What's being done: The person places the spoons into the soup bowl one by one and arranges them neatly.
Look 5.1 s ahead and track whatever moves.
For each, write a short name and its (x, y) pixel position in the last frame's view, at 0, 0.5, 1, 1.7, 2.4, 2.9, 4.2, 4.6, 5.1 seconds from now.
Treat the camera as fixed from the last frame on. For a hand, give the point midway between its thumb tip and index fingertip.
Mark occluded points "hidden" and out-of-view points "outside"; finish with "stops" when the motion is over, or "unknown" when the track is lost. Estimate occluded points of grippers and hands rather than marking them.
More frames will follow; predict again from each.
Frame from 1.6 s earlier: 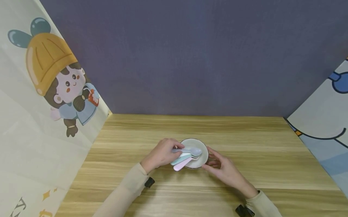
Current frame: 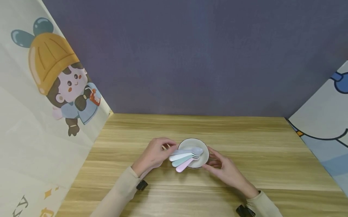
pink plastic spoon: (147, 171) (147, 171) (147, 171) (147, 171) (147, 170) (147, 168) (147, 161) (147, 157) (148, 154)
left hand: (178, 148) (165, 152) (159, 158) (154, 167) (152, 172) (151, 170) (149, 163) (149, 159) (151, 155)

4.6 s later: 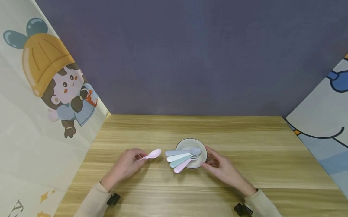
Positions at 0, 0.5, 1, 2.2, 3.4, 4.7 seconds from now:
pink plastic spoon: (145, 158) (146, 155) (149, 153) (156, 150) (164, 148) (173, 147)
left hand: (147, 160) (149, 156) (152, 155) (160, 151) (169, 150) (178, 149)

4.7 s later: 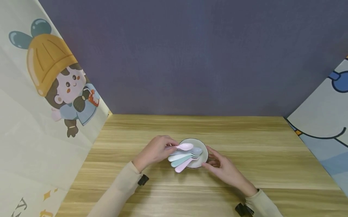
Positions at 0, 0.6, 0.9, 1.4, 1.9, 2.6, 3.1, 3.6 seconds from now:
pink plastic spoon: (175, 147) (178, 146) (180, 146) (183, 148) stops
left hand: (180, 149) (183, 148) (185, 149) (188, 150) stops

